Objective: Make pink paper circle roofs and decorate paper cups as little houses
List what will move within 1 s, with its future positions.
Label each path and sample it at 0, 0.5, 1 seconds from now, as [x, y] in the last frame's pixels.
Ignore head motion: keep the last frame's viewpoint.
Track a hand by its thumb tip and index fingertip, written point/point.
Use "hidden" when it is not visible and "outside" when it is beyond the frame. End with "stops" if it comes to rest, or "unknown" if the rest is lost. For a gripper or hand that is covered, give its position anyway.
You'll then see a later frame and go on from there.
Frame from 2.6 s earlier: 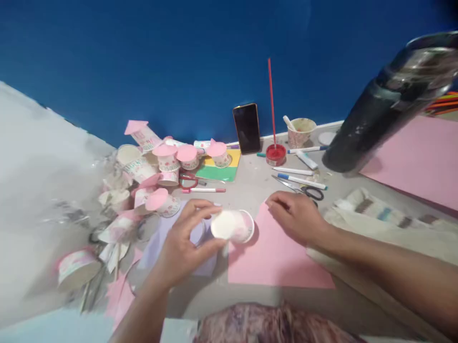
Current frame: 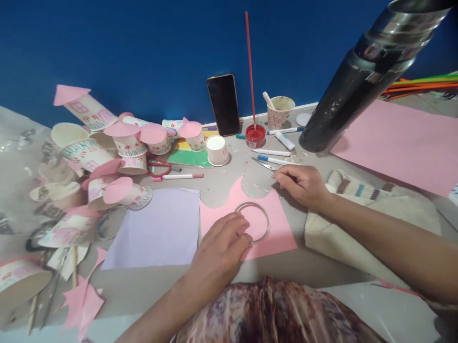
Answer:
metal bangle ring: [252, 222] [265, 217] [257, 219]
left hand: [244, 239]/[251, 240] [252, 237]/[261, 232] [240, 235]/[253, 230]

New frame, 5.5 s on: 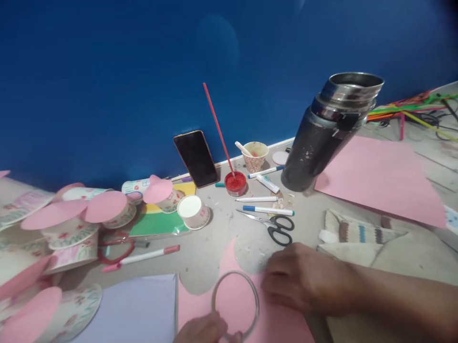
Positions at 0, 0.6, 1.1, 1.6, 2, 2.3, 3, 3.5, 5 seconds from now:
metal bangle ring: hidden hidden [232, 315] [233, 321] [233, 318] [234, 315] [236, 314] [234, 320] [235, 326]
white marker with purple end: [256, 199] [252, 202] [249, 205] [236, 258] [188, 304] [192, 297] [268, 292] [282, 322] [278, 245]
right hand: [267, 296]/[282, 299] [270, 202]/[274, 205] [263, 212]/[260, 207] [231, 249]/[240, 240] [181, 302]/[195, 301] [182, 292]/[198, 287] [269, 283]/[267, 283] [281, 312]/[280, 314] [298, 247]/[293, 243]

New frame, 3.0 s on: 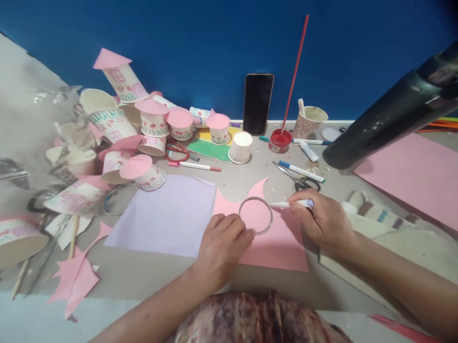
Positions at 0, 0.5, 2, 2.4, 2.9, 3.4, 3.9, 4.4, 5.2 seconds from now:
metal bangle ring: [255, 215] [257, 215] [258, 216] [254, 216] [253, 217] [254, 217] [262, 224] stops
white marker with purple end: [292, 204] [297, 220] [306, 183] [302, 180] [297, 178] stops
white marker with pink end: [195, 166] [195, 166] [195, 166] [195, 166] [189, 166] [263, 171] [266, 232] [297, 204] [374, 176]
pink marker cap: [216, 169] [216, 169] [216, 169] [216, 169] hidden hidden hidden [269, 229] [218, 201]
left hand: [246, 233]/[253, 235] [250, 232]/[255, 236] [252, 235]/[257, 241] [245, 238]/[251, 240] [246, 242]/[246, 244] [244, 236]/[253, 235] [250, 240]/[242, 206] [286, 246]/[275, 239] [223, 226]/[223, 236]
right hand: [294, 201]/[289, 204] [298, 216]/[292, 222] [328, 188]/[320, 189] [287, 183]/[283, 185] [203, 181]/[204, 168] [272, 190]/[271, 191] [289, 254]/[276, 252] [282, 233]/[278, 220] [343, 169]/[338, 187]

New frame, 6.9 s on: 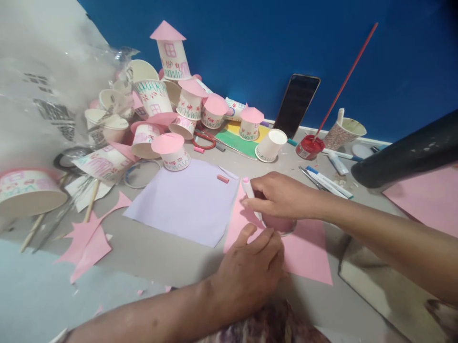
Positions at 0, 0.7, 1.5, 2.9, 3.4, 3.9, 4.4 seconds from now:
metal bangle ring: [278, 219] [280, 216] [289, 219] [294, 219] [294, 218] [289, 215] [282, 208]
white marker with pink end: [251, 198] [273, 177] [327, 237] [278, 263] [301, 266] [342, 217] [332, 187]
left hand: [287, 266]/[283, 243] [286, 268]/[282, 243] [284, 262]/[291, 248] [267, 238]/[290, 201] [271, 237]/[292, 202] [265, 237]/[289, 210] [278, 224]/[284, 227]
right hand: [245, 201]/[261, 206] [269, 178]/[278, 186] [317, 237]/[314, 240] [285, 258]/[275, 252] [300, 266]/[292, 257] [340, 221]/[330, 219] [337, 188]/[327, 189]

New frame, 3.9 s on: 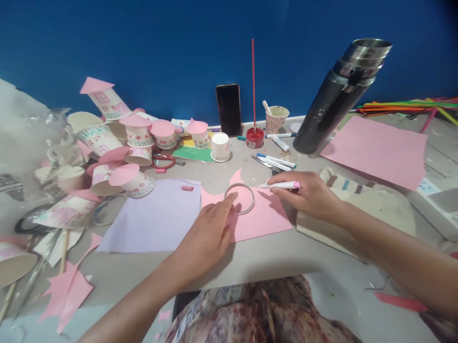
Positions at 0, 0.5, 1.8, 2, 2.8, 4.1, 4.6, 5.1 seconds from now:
metal bangle ring: [240, 199] [239, 197] [153, 195] [149, 198] stops
white marker with pink end: [280, 186] [272, 163] [279, 160] [277, 163] [268, 178] [249, 155] stops
pink marker cap: [187, 188] [187, 188] [187, 188] [195, 188] [237, 192] [245, 142] stops
pink paper sheet with curved cutouts: [248, 212] [248, 212] [248, 212] [248, 212] [248, 212] [248, 212] [230, 197] [207, 180]
black-handled scissors: [270, 169] [270, 169] [270, 169] [270, 169] [270, 169] [270, 169] [273, 170] [284, 169]
left hand: [225, 224]/[239, 195] [238, 210]/[246, 211] [178, 196]/[183, 191] [183, 189]/[189, 189] [236, 194]/[237, 197] [208, 220]/[206, 227] unknown
right hand: [271, 189]/[268, 190] [266, 165]/[262, 168] [272, 159]/[270, 164] [269, 162]/[268, 167] [263, 180]/[259, 185] [287, 173]/[291, 180] [281, 171]/[287, 170] [288, 168]/[286, 175]

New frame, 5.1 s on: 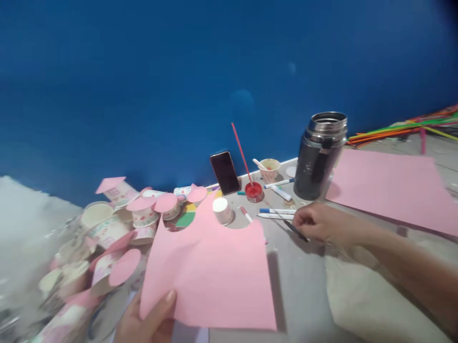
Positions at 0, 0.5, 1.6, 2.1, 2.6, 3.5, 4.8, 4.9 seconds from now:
pink paper sheet with curved cutouts: [210, 272] [225, 254] hidden hidden [229, 250] [237, 263] [234, 280] [237, 281]
black-handled scissors: [293, 227] [280, 209] [269, 233] [277, 226] [273, 226] [280, 235] [274, 253] [275, 254]
left hand: [177, 275]/[167, 255] [195, 253]/[185, 232] unknown
right hand: [297, 229]/[298, 237] [286, 227]/[276, 225] [271, 251]/[284, 262] [281, 233]/[278, 249] [268, 244]/[287, 252] [274, 257]/[284, 248] [273, 304]/[261, 264] [272, 295]/[265, 262]

